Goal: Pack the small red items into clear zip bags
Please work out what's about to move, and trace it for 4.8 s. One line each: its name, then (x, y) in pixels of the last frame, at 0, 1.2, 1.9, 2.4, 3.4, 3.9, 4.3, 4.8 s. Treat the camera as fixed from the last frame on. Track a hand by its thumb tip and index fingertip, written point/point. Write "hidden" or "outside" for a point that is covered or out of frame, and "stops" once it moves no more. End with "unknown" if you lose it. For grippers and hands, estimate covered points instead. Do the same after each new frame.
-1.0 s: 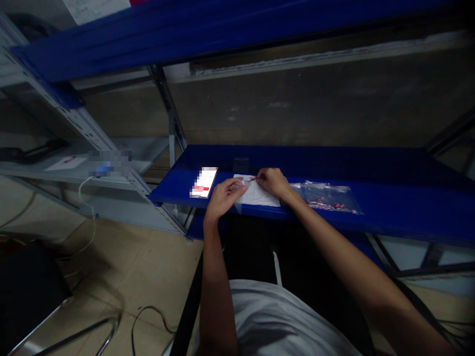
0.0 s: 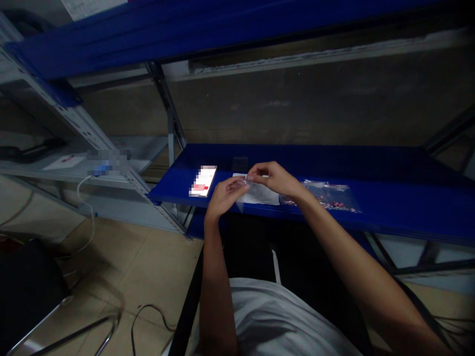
left hand: (250, 187)/(248, 180) (246, 184)/(245, 180) (254, 186)/(252, 179) (240, 183)/(237, 178) (250, 185)/(248, 179) (244, 184)/(241, 177) (239, 183)/(236, 176) (238, 183)/(235, 176)
right hand: (248, 178)/(248, 180) (262, 178)/(257, 178) (249, 177)/(247, 180) (248, 180)/(246, 178) (248, 175)/(245, 177) (251, 167)/(245, 170) (258, 177)/(256, 176) (259, 178)/(256, 179)

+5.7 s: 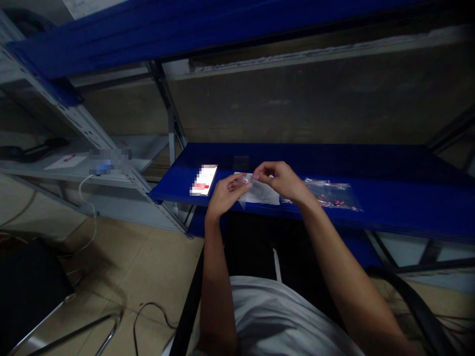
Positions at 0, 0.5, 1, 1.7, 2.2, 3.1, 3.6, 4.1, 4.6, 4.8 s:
clear zip bag: (243, 192) (248, 193) (259, 195) (264, 189) (265, 192) (265, 195) (266, 194) (268, 195) (277, 191) (286, 186)
left hand: (251, 186)/(249, 177) (257, 190)/(255, 177) (259, 191)/(258, 176) (260, 175)/(260, 178) (261, 179)/(261, 181) (272, 185)/(268, 187) (274, 186)/(272, 187) (272, 183)/(273, 184) (278, 196)/(279, 179) (273, 198)/(275, 183)
right hand: (255, 177)/(254, 179) (251, 184)/(252, 189) (271, 183)/(272, 183) (275, 181)/(276, 183) (277, 183)/(279, 192) (272, 185)/(275, 191) (272, 186)/(273, 189) (276, 184)/(278, 190) (286, 180)/(289, 185) (292, 175)/(293, 178)

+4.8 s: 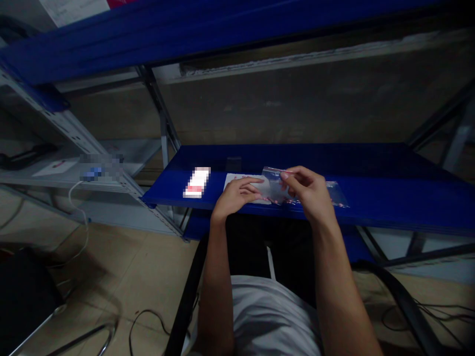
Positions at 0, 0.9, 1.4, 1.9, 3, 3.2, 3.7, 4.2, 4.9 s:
clear zip bag: (275, 186) (303, 179) (341, 187) (329, 191) (315, 193) stops
clear zip bag: (234, 164) (234, 164) (234, 164) (234, 164) (236, 163) (236, 158) (252, 166) (255, 178) (254, 184)
left hand: (263, 197)/(265, 183) (296, 191)/(292, 181) (336, 194)/(329, 176) (320, 200)/(326, 193) (234, 162)/(235, 157) (234, 158)/(235, 152) (246, 169)/(238, 160) (247, 183)/(240, 176) (246, 185)/(240, 176)
right hand: (279, 174)/(281, 177) (304, 181)/(305, 168) (352, 187)/(356, 184) (346, 189)/(341, 188) (237, 168)/(237, 167) (239, 161)/(236, 159) (256, 168)/(254, 167) (261, 176)/(265, 163) (264, 179)/(262, 173)

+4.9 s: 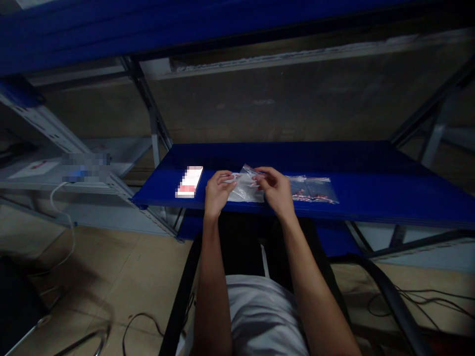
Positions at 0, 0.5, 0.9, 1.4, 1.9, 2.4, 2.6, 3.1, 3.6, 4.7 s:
clear zip bag: (246, 183) (241, 181) (239, 184) (226, 186) (221, 186) (226, 189) (227, 188) (223, 189) stops
left hand: (238, 183)/(233, 175) (249, 187)/(236, 164) (247, 190)/(241, 170) (235, 190)/(229, 175) (232, 190)/(228, 176) (238, 190)/(233, 176) (239, 191)/(235, 177) (236, 188)/(230, 174) (234, 186)/(228, 175) (233, 186)/(227, 175)
right hand: (256, 177)/(254, 172) (244, 180)/(249, 182) (242, 180)/(246, 185) (242, 176)/(236, 176) (241, 177)/(237, 179) (233, 171)/(234, 173) (232, 176)/(231, 178) (246, 164)/(242, 166) (245, 174)/(240, 176) (241, 185)/(238, 186)

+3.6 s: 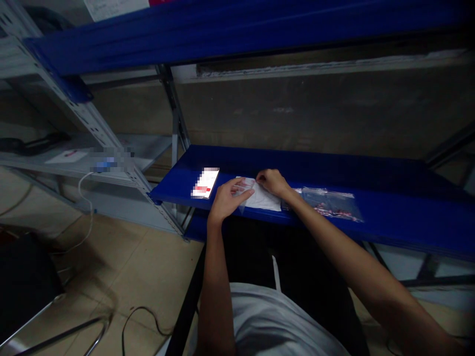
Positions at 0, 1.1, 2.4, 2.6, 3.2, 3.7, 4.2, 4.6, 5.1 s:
clear zip bag: (240, 194) (241, 195) (237, 194) (237, 194) (237, 194) (239, 194) (231, 193) stops
left hand: (253, 191)/(247, 180) (252, 191)/(246, 180) (247, 190)/(241, 179) (247, 190)/(241, 179) (246, 190)/(240, 179) (249, 193)/(245, 180) (241, 190)/(234, 178) stops
right hand: (261, 181)/(256, 182) (258, 191)/(254, 191) (254, 181)/(252, 180) (254, 182)/(253, 179) (256, 181)/(255, 181) (244, 180)/(244, 184) (258, 174)/(255, 172) (254, 181)/(251, 180) (248, 174)/(247, 176)

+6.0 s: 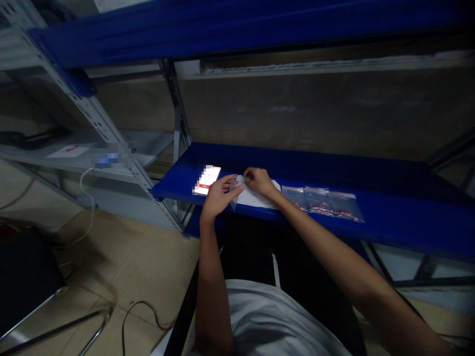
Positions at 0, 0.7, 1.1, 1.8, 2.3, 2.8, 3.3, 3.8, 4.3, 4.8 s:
clear zip bag: (235, 192) (233, 192) (232, 192) (235, 192) (233, 192) (236, 193) (240, 194) (257, 197) (267, 194) (267, 194)
left hand: (243, 187)/(238, 177) (242, 187)/(236, 177) (241, 187)/(235, 177) (244, 188)/(238, 178) (241, 188)/(236, 178) (245, 189)/(239, 178) (249, 193)/(245, 178) (257, 182)/(255, 180) (264, 181)/(258, 181) (265, 183)/(260, 186)
right hand: (247, 179)/(243, 176) (247, 180)/(243, 180) (247, 181)/(244, 181) (242, 172)/(240, 175) (247, 179)/(244, 180) (241, 175)/(240, 178) (242, 187)/(245, 194) (266, 185)/(266, 188) (277, 184)/(278, 186) (278, 185)/(280, 187)

